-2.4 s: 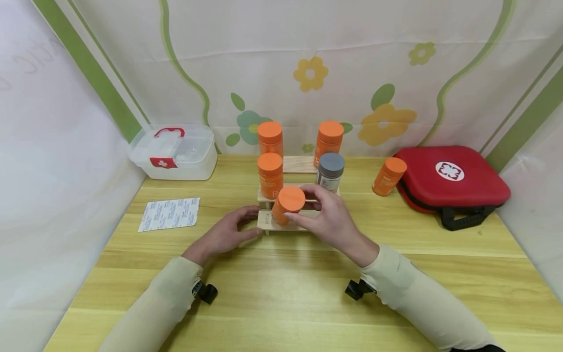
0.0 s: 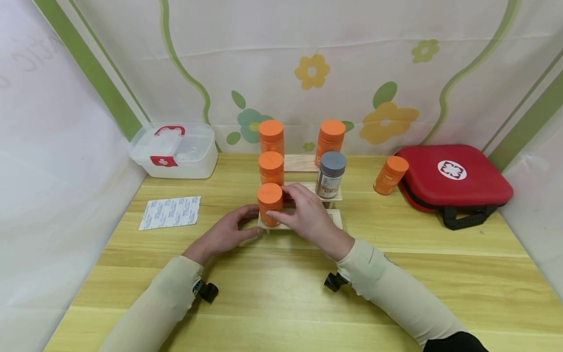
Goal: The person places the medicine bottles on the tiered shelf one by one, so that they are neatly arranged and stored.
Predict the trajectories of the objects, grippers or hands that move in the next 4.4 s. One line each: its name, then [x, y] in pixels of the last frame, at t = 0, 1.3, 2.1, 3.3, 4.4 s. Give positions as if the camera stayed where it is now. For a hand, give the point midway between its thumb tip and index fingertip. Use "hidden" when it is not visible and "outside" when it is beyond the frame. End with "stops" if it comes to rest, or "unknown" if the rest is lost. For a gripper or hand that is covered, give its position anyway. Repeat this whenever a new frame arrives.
right hand: [272, 203] [288, 208] [305, 210] [362, 198] [400, 177]

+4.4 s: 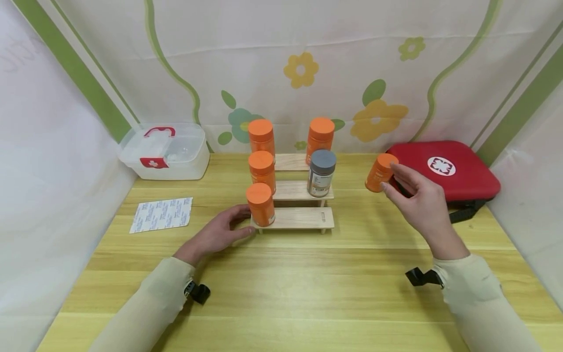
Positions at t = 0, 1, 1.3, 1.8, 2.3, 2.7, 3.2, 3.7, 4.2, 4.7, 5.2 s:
orange medicine bottle: [381, 172] [381, 172] [381, 172] [381, 172] [380, 173] [381, 175] [380, 180] [378, 185] [373, 189] [369, 192] [364, 193]
right hand: [389, 175] [396, 159] [388, 162] [385, 165] [384, 166] [385, 166] [385, 172] [383, 178] [378, 183] [374, 187] [369, 189]

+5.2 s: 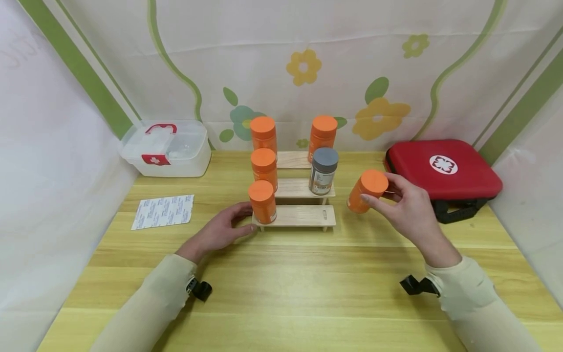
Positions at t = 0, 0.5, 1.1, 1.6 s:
orange medicine bottle: [367, 192] [355, 195] [330, 202] hidden
right hand: [371, 188] [358, 192] [332, 199] unknown

